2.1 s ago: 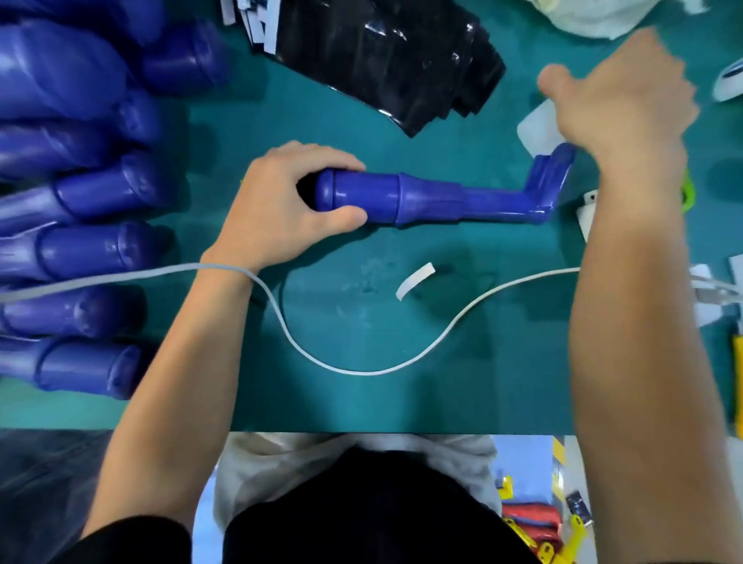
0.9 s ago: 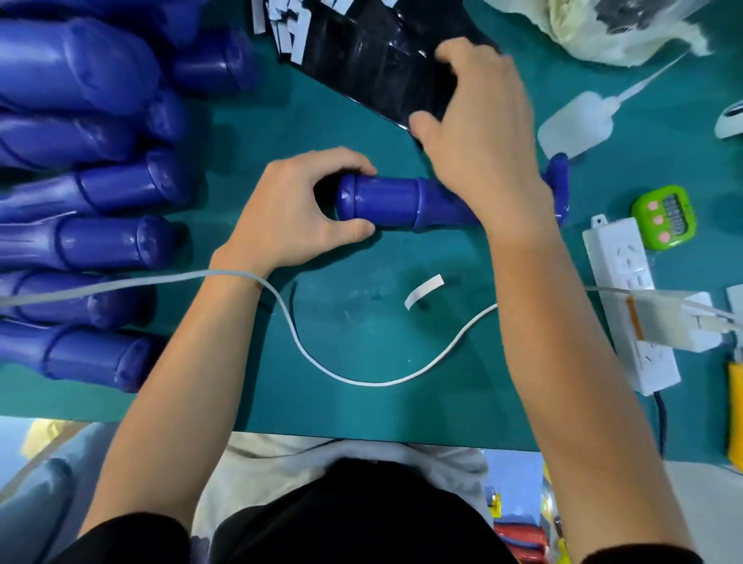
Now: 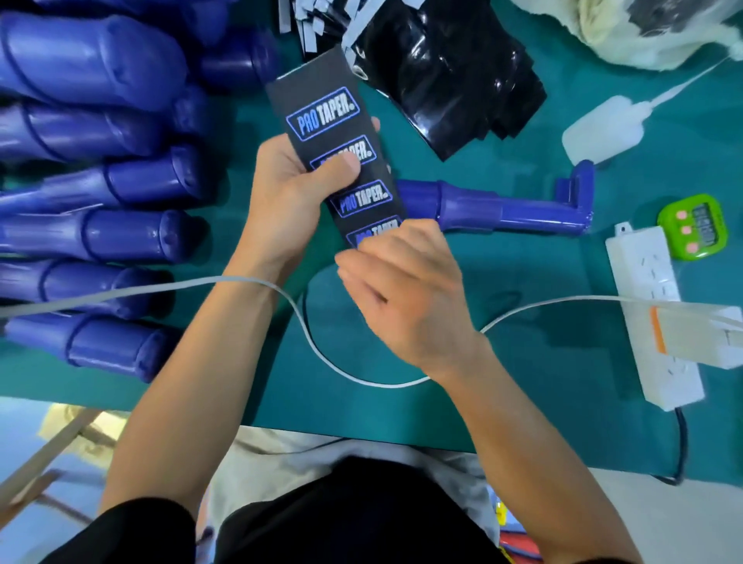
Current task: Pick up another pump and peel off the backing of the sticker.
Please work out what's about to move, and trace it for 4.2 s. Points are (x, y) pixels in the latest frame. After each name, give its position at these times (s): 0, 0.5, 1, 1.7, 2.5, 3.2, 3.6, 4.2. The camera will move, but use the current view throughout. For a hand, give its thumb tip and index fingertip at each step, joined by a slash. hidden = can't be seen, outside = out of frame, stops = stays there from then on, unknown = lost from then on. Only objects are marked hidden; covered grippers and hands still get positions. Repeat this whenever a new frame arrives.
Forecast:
blue plastic pump: (478, 209) (453, 211) (508, 114) (422, 199) (407, 182) stops
black ProTaper sticker: (337, 151) (342, 202) (303, 247) (368, 198) (454, 233) (411, 277) (413, 284) (407, 284)
white backing strip: hidden hidden hidden hidden (456, 183) (411, 211) stops
left hand: (359, 167)/(371, 142) (369, 212)/(387, 195) (323, 291)/(347, 265) (380, 201)/(398, 190) (401, 248)/(438, 212) (410, 213)/(409, 215) (405, 212)/(413, 206) (399, 208)/(406, 218)
right hand: (364, 252)/(360, 260) (434, 258)/(451, 179) (503, 132)/(516, 78) (496, 200)/(495, 180) (482, 222)/(464, 259) (428, 229)/(415, 226) (422, 230)/(409, 222) (420, 225)/(415, 238)

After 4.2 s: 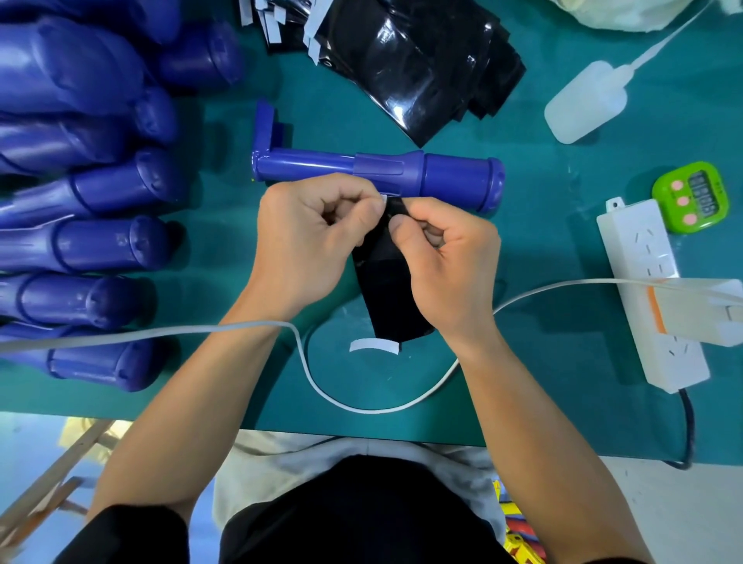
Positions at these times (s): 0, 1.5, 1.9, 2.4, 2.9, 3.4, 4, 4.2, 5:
black ProTaper sticker: (387, 277) (398, 267) (395, 266) (397, 270) (404, 271) (403, 272) (411, 275) stops
white backing strip: (382, 197) (408, 192) (409, 189) (414, 193) (410, 191) (410, 191) (410, 192) (409, 194) (400, 205)
left hand: (373, 199)/(380, 209) (377, 214)/(380, 209) (382, 218)/(395, 204) (388, 220)/(400, 206) (386, 217)/(393, 206) (389, 216)/(395, 207) (388, 220)/(397, 211) (391, 222)/(400, 213) (388, 218)/(393, 210)
right hand: (397, 215)/(391, 229) (415, 205)/(413, 209) (413, 208)/(405, 213) (416, 213)/(406, 221) (412, 216)/(401, 214) (413, 214)/(403, 219) (409, 213)/(403, 213) stops

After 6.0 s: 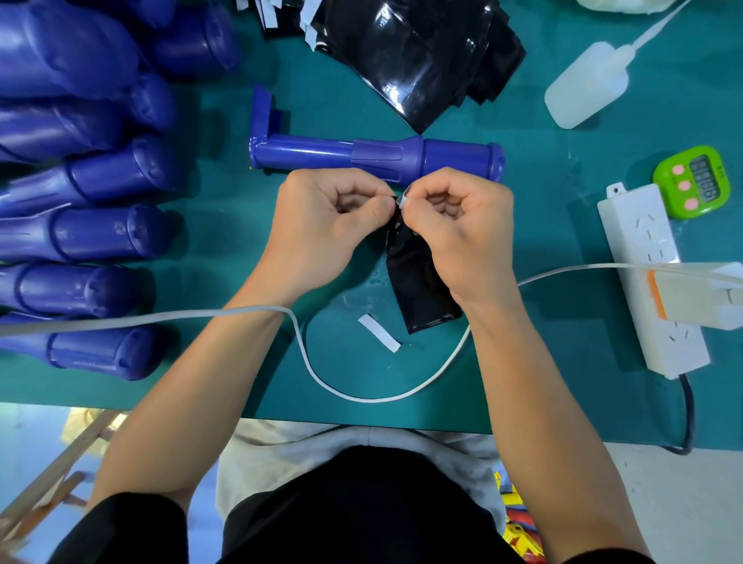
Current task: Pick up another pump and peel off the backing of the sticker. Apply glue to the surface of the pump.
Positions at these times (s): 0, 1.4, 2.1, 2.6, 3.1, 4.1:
black ProTaper sticker: (416, 265) (407, 246) (408, 249) (401, 250) (421, 280) (423, 281)
translucent glue bottle: (587, 84) (587, 84) (587, 84) (587, 84) (587, 84) (572, 124)
white backing strip: (403, 198) (412, 182) (497, 172) (368, 314) stops
left hand: (389, 204)/(395, 203) (369, 193)/(374, 191) (378, 204)/(375, 197) (372, 201)/(378, 193) (406, 222)/(413, 214) (423, 173)/(403, 123)
right hand: (409, 207)/(402, 208) (485, 224)/(487, 228) (523, 185)/(519, 194) (417, 328)/(398, 310) (539, 138)/(627, 83) (535, 152)/(551, 131)

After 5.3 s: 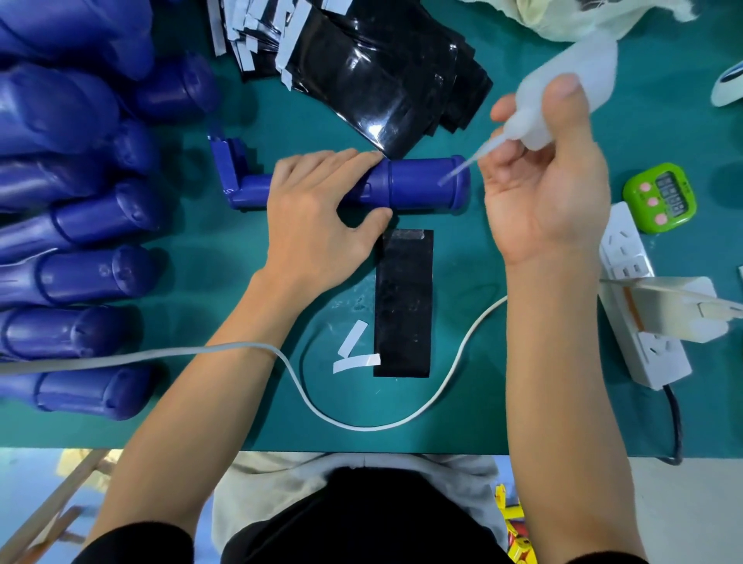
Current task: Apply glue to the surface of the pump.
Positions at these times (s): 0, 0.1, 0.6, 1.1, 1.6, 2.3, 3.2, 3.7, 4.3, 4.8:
translucent glue bottle: (563, 90) (563, 83) (532, 101) (524, 105) (519, 106) (523, 109) (544, 109) (562, 111) (588, 108) (614, 105)
right hand: (541, 91)/(516, 104) (519, 84)/(504, 99) (481, 97)/(470, 143) (475, 108)/(457, 159) (471, 111)/(451, 163) (477, 112)/(452, 161) (492, 110)/(473, 161) (510, 111)/(488, 166) (539, 100)/(522, 142) (563, 98)/(557, 122)

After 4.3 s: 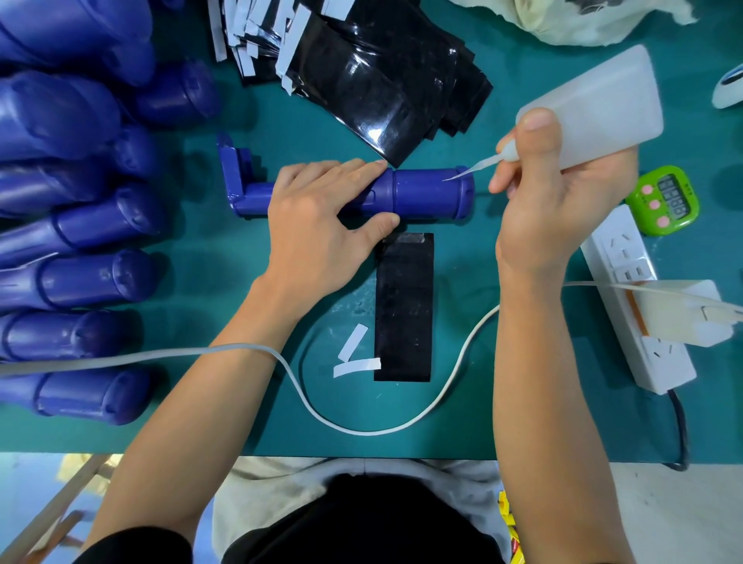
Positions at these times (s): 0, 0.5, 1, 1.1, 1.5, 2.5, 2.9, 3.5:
translucent glue bottle: (587, 110) (614, 107) (542, 112) (536, 113) (547, 114) (616, 109) (531, 117) (565, 116)
right hand: (538, 103)/(521, 145) (562, 100)/(557, 124) (491, 111)/(465, 148) (486, 112)/(462, 149) (493, 112)/(469, 156) (560, 103)/(558, 125) (479, 114)/(461, 161) (510, 108)/(501, 142)

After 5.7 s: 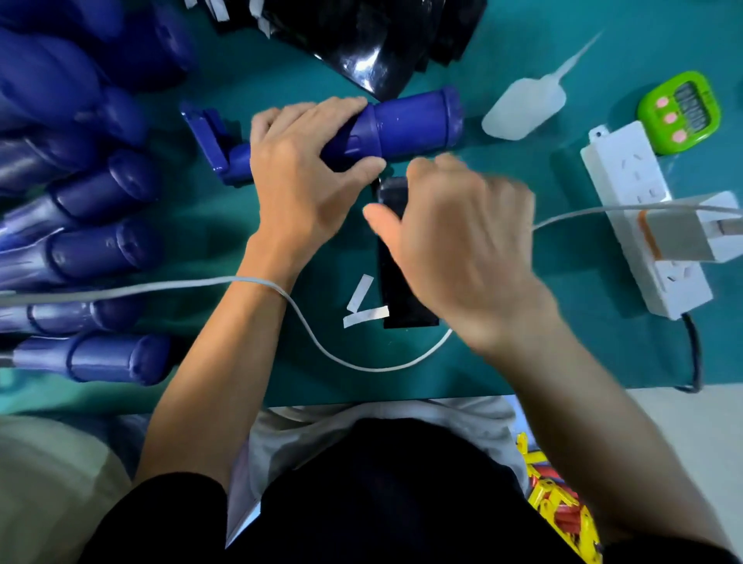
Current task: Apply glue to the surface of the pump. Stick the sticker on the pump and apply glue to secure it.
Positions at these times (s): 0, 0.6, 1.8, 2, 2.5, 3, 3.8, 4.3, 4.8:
black ProTaper sticker: (401, 258) (411, 248) (411, 201) (416, 196) (415, 192) (416, 190) (417, 193) (415, 194) (417, 201)

